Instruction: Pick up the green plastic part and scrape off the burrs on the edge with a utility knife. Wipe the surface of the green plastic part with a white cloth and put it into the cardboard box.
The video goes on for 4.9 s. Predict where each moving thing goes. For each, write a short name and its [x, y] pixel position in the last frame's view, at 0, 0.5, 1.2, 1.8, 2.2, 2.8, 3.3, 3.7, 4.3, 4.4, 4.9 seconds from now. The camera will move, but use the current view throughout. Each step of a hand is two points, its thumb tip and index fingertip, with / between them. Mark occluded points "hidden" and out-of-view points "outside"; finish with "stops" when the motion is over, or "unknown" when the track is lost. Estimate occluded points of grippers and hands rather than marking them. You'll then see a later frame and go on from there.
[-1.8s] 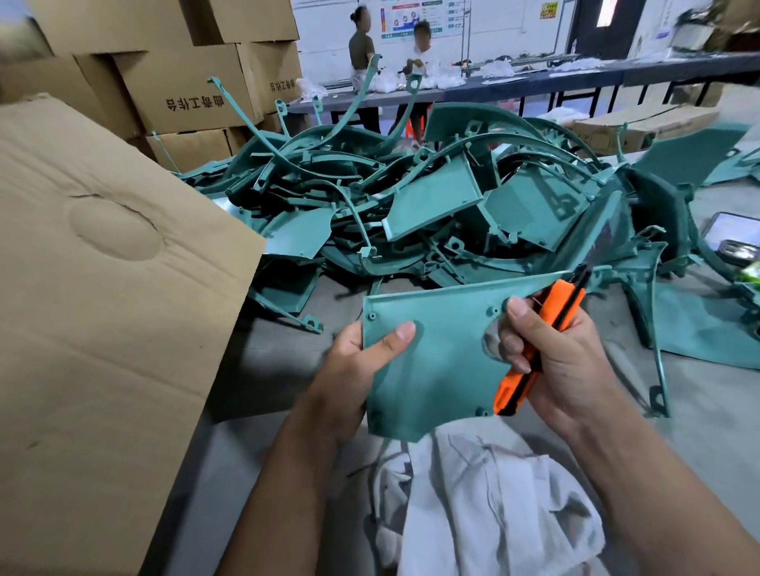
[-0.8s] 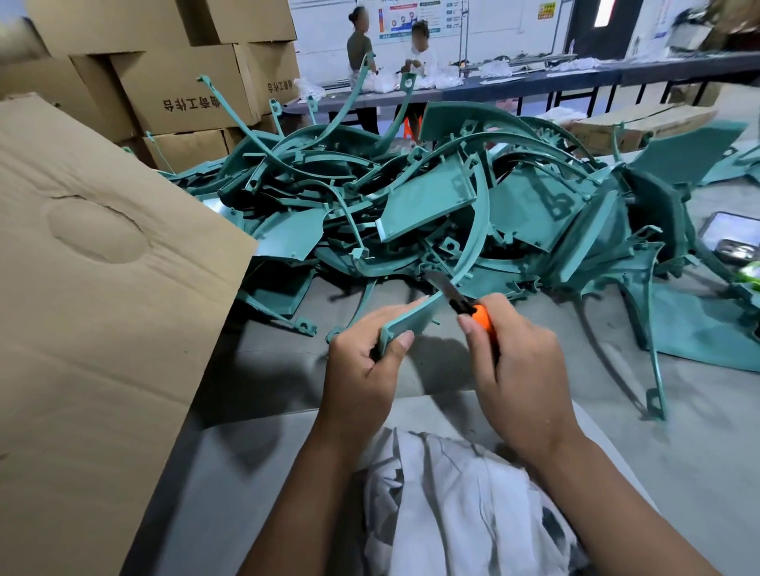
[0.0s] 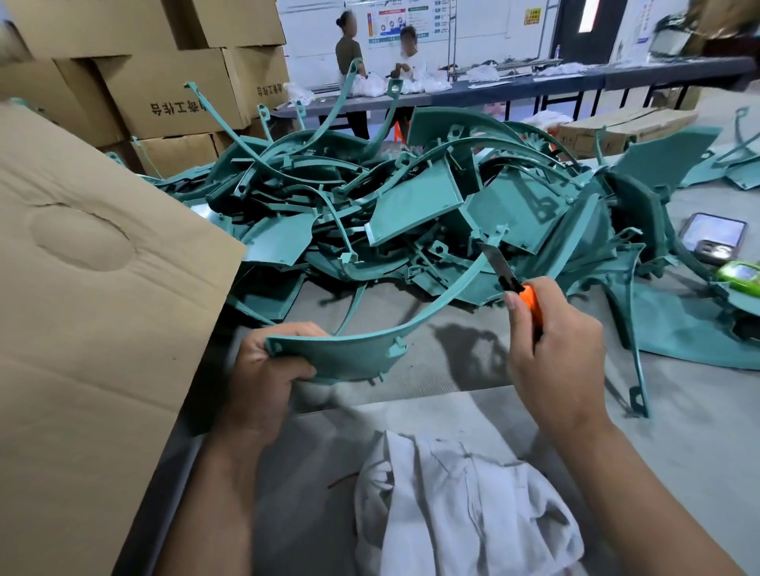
green plastic part: [350, 355] [322, 352] [395, 331] [344, 338] [333, 327] [402, 349] [364, 342] [334, 327] [331, 317] [359, 328] [411, 351]
orange utility knife: [527, 304] [566, 299] [404, 360] [498, 310] [555, 299] [469, 318] [567, 295] [496, 356] [546, 377] stops
white cloth: [461, 508] [461, 508] [461, 508] [461, 508] [461, 508] [461, 508] [461, 508] [461, 508] [428, 384] [445, 372] [465, 368]
left hand: [314, 373]/[332, 352] [288, 367]/[298, 344] [349, 353]/[378, 328] [308, 355]/[327, 331] [301, 362]/[311, 326] [389, 342]/[399, 377] [359, 359]/[367, 369] [321, 323]/[347, 335] [305, 307]/[320, 308] [335, 312]/[339, 305] [386, 330]/[385, 324]
right hand: [514, 291]/[522, 319] [554, 282]/[563, 318] [394, 359]/[399, 360] [486, 299]/[489, 325] [540, 287]/[541, 320] [453, 320]/[454, 314] [555, 287]/[558, 281] [434, 361]/[454, 329] [444, 374]/[445, 364] [466, 351]/[467, 340] [459, 316]/[452, 295]

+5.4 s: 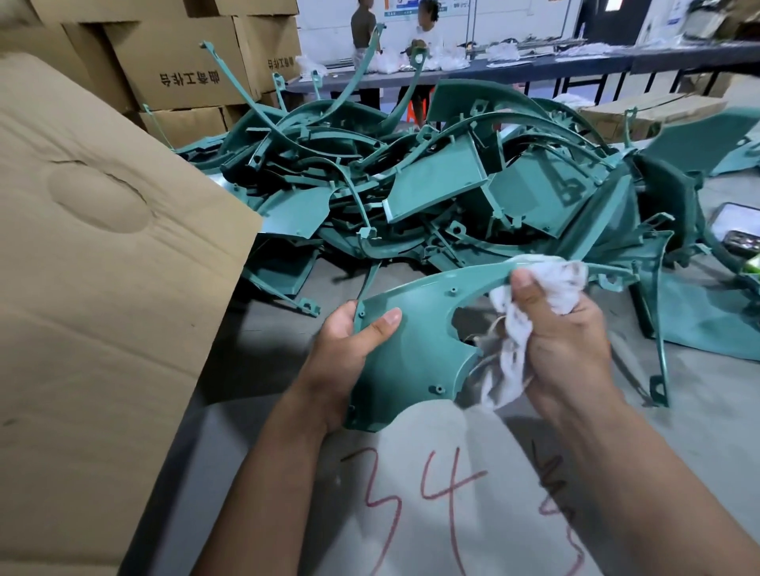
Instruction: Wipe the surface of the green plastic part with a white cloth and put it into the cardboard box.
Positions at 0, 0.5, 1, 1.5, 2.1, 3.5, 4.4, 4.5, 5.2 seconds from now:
green plastic part: [418, 338] [374, 304] [416, 313] [421, 303] [369, 276] [407, 336] [431, 267] [425, 270] [467, 329]
white cloth: [528, 315] [527, 316] [472, 354] [484, 351] [433, 342] [493, 350] [457, 366] [445, 373] [553, 368]
left hand: [397, 312]/[398, 308] [353, 286]/[371, 285] [389, 293]/[376, 288] [384, 286]/[370, 284] [326, 284]/[317, 281] [371, 286]/[385, 283] [392, 286]/[388, 271] [379, 282]/[378, 271] [327, 266]/[413, 296]
right hand: [513, 271]/[500, 283] [552, 265]/[521, 273] [500, 282]/[446, 299] [520, 297]/[471, 310] [429, 311]/[399, 333] [467, 307]/[508, 356] [469, 290]/[442, 330] [462, 297]/[452, 357] [492, 303]/[494, 328]

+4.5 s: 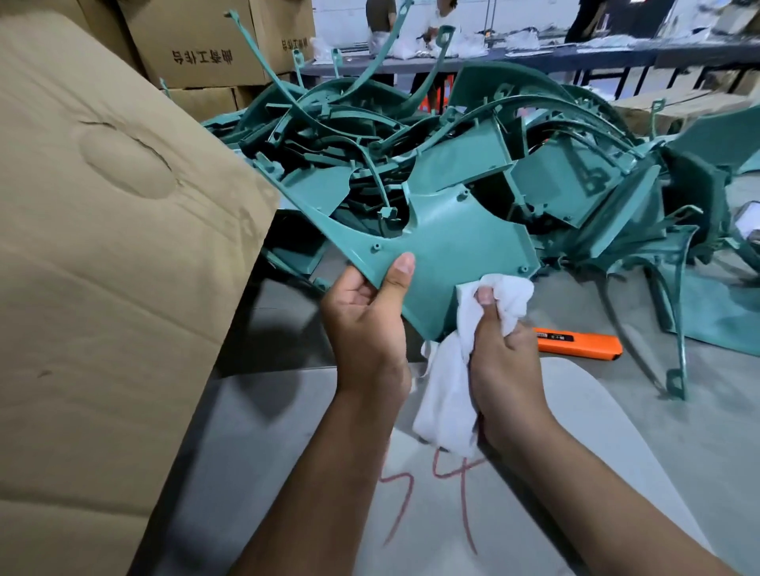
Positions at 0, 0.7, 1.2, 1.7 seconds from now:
green plastic part: [449, 252] [487, 314] [468, 337] [339, 282]
white cloth: [463, 356] [573, 356] [531, 332] [524, 372]
left hand: [402, 263]/[401, 251] [350, 244]/[435, 278] [441, 308]/[433, 300] [301, 293]/[305, 277]
right hand: [485, 280]/[470, 341] [514, 289]/[514, 314] [498, 281]/[496, 325] [480, 313]/[485, 360]

